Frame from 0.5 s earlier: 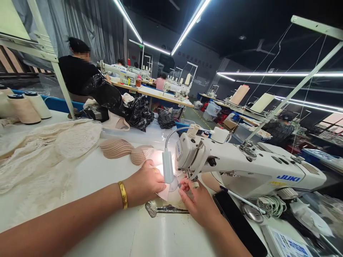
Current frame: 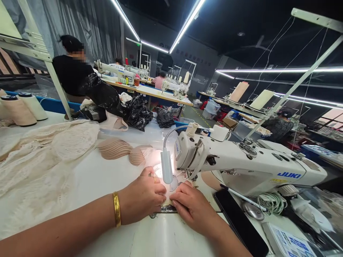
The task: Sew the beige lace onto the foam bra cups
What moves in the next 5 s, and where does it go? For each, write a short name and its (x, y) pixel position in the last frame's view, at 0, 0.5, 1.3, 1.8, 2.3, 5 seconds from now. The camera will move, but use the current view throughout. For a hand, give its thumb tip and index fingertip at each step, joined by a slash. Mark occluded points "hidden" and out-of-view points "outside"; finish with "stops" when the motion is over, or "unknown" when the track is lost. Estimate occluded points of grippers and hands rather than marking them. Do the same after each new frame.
sheer beige lace cup piece: (166, 194) (161, 171) (156, 160) (156, 168) (148, 169) hidden
right hand: (176, 201)/(171, 204) (176, 191)/(170, 189) (177, 192)/(172, 187) (177, 192)/(172, 188) (177, 192)/(172, 189) (212, 210)/(209, 214)

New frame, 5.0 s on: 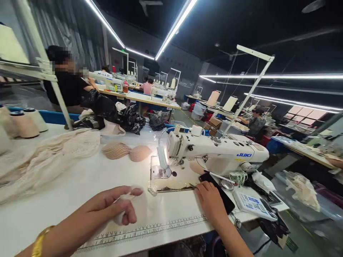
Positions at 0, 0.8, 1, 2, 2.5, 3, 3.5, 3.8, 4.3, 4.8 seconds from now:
sheer beige lace cup piece: hidden (83, 191) (75, 179) stops
sheer beige lace cup piece: hidden (150, 199) (150, 199) (139, 210) (142, 220) (138, 216) (139, 216) (139, 208) (139, 217) (154, 189)
right hand: (196, 186)/(195, 190) (183, 191)/(183, 191) (181, 192)/(179, 186) (147, 211)/(153, 191) (161, 186)/(159, 201) (152, 181)/(153, 193) (152, 180)/(154, 192) (157, 174)/(152, 188) (153, 193)/(153, 195) (161, 184)/(157, 191)

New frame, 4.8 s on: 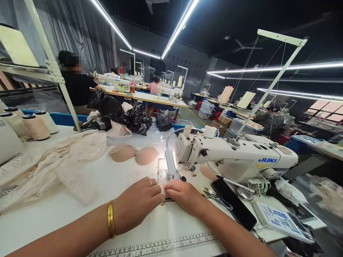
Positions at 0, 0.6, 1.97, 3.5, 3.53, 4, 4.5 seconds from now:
sheer beige lace cup piece: (162, 196) (167, 193) (169, 186) (150, 224) (150, 228) (152, 228) (159, 226)
left hand: (153, 200)/(153, 207) (158, 192)/(160, 200) (168, 181)/(168, 186) (137, 231)/(154, 225) (138, 226)/(152, 219) (143, 206)/(149, 203) (151, 207)/(156, 199)
right hand: (169, 191)/(165, 198) (178, 193)/(168, 198) (181, 185)/(173, 183) (166, 233)/(164, 214) (165, 237)/(164, 216) (167, 237)/(169, 213) (171, 229)/(173, 201)

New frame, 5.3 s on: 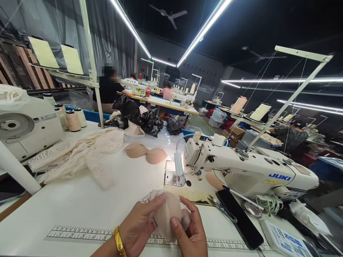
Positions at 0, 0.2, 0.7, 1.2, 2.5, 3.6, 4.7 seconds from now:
sheer beige lace cup piece: (167, 213) (166, 207) (177, 201) (180, 197) (179, 186) (183, 182) (180, 180)
left hand: (167, 193)/(171, 197) (169, 190)/(173, 196) (169, 204)/(164, 206) (168, 200)/(168, 203) (168, 183)/(168, 188) (172, 179)/(173, 187) (163, 186)/(170, 187)
right hand: (175, 215)/(178, 197) (171, 225)/(178, 195) (185, 186)/(177, 192) (188, 185)/(178, 187) (189, 188)/(180, 189) (192, 182)/(186, 180) (192, 188)/(181, 179)

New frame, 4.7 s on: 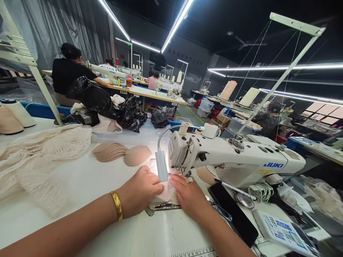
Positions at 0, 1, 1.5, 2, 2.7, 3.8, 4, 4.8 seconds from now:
sheer beige lace cup piece: (49, 191) (49, 191) (49, 191) (49, 191) (49, 191) (49, 191) (49, 191) (105, 256)
sheer beige lace cup piece: (165, 187) (167, 191) (167, 192) (167, 189) (156, 171) (148, 168) stops
left hand: (146, 195)/(154, 196) (148, 189)/(155, 196) (149, 191)/(156, 197) (150, 193)/(157, 197) (155, 182)/(157, 189) outside outside outside/(83, 246)
right hand: (181, 190)/(168, 182) (181, 186)/(172, 180) (181, 182)/(174, 181) (180, 189)/(171, 188) (178, 192)/(167, 187) (143, 234)/(124, 239) (132, 239)/(112, 245) (122, 226)/(128, 239)

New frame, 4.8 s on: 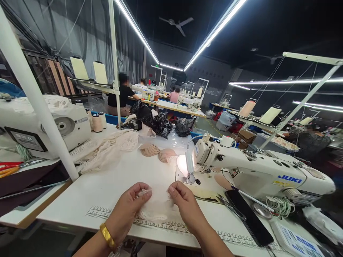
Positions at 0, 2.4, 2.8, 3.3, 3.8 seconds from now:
sheer beige lace cup piece: (156, 205) (171, 186) (173, 183) (175, 179) (177, 176)
left hand: (156, 192)/(150, 191) (170, 195)/(180, 172) unknown
right hand: (169, 187)/(171, 197) (177, 194)/(171, 195) (187, 203)/(182, 201) unknown

